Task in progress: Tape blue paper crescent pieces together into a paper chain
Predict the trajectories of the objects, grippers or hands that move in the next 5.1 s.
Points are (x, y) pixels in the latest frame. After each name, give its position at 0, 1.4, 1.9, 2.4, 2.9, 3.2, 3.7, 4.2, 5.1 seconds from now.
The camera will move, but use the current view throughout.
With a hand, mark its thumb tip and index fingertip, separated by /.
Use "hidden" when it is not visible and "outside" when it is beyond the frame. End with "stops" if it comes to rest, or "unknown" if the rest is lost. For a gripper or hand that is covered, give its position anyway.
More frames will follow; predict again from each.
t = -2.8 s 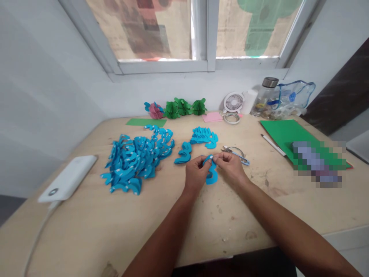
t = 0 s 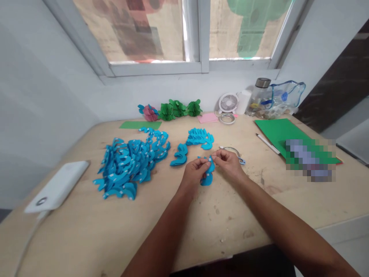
left hand: (213, 162)/(210, 167) (208, 161)/(206, 165) (207, 161)/(205, 164) (208, 161)/(206, 165) (208, 161)/(206, 165) (208, 161)/(206, 165) (204, 160)/(201, 153) (201, 159)/(201, 156) (207, 159)/(200, 158)
right hand: (211, 157)/(212, 160) (224, 150)/(222, 148) (222, 150)/(221, 150) (224, 150)/(222, 151) (226, 149)/(225, 150) (226, 148)/(225, 148) (216, 152)/(214, 152) (213, 155)/(211, 155) (206, 161)/(207, 149)

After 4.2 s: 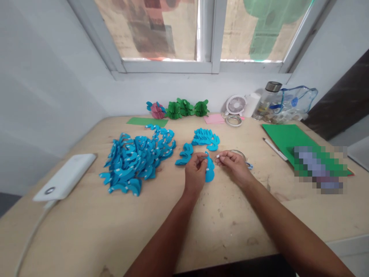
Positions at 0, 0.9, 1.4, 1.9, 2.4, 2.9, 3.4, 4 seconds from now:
left hand: (208, 161)/(208, 158) (214, 162)/(206, 159) (215, 163)/(211, 157) (216, 166)/(213, 157) (213, 161)/(208, 154) (207, 159)/(202, 152) (205, 157)/(199, 152) (205, 157)/(199, 152)
right hand: (220, 158)/(218, 157) (213, 163)/(214, 151) (213, 164)/(213, 152) (215, 162)/(216, 152) (216, 161)/(216, 153) (212, 165)/(212, 153) (211, 167)/(210, 154) (210, 169)/(209, 156)

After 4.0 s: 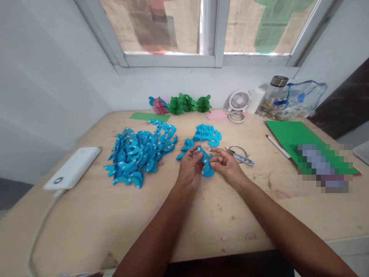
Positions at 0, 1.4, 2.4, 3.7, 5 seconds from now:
left hand: (205, 152)/(199, 148) (213, 155)/(210, 156) (211, 156)/(208, 158) (209, 155)/(205, 154) (208, 155)/(206, 155)
right hand: (210, 165)/(209, 151) (215, 158)/(218, 147) (215, 159)/(209, 156) (217, 160)/(206, 152) (219, 160)/(207, 152)

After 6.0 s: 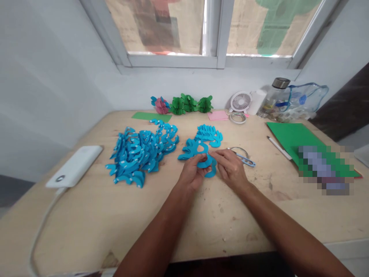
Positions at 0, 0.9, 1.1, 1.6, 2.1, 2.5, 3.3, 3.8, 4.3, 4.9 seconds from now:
left hand: (208, 155)/(205, 156) (210, 153)/(206, 153) (210, 153)/(206, 153) (210, 153)/(206, 153) (208, 154)/(204, 153) (213, 154)/(209, 153) (216, 156)/(214, 156) (214, 156)/(212, 160) (214, 156)/(212, 160) (211, 154)/(209, 158)
right hand: (220, 161)/(208, 153) (217, 162)/(209, 150) (217, 162)/(209, 149) (216, 164)/(207, 150) (216, 163)/(206, 151) (220, 157)/(214, 151) (219, 156)/(220, 161) (216, 159)/(217, 164) stops

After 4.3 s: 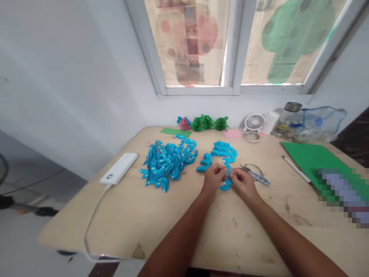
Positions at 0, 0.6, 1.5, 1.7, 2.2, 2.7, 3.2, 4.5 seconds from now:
small thread snips: (257, 176) (257, 176) (249, 170) (248, 171) (235, 171) (234, 174) (252, 169) (258, 172)
left hand: (228, 169)/(227, 173) (226, 167)/(224, 171) (213, 170)/(216, 168) (228, 173)/(231, 171) (226, 170)/(227, 166) (226, 170)/(227, 171) (230, 171)/(230, 172) (226, 177)/(224, 174)
right hand: (230, 175)/(230, 180) (233, 175)/(232, 179) (252, 175)/(252, 174) (250, 175)/(248, 171) (240, 176)/(237, 173) (238, 178)/(234, 173) (253, 172)/(253, 169) (235, 173)/(234, 175)

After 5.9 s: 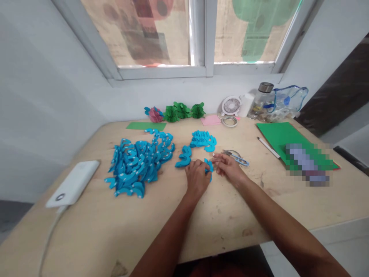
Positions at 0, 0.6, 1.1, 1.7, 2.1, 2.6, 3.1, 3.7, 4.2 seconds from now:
right hand: (216, 164)/(213, 157) (215, 166)/(213, 155) (213, 166)/(212, 155) (213, 163)/(212, 164) (212, 164)/(212, 167) (213, 164)/(213, 167) (213, 165)/(214, 169) (215, 165)/(217, 171) (214, 163)/(215, 165)

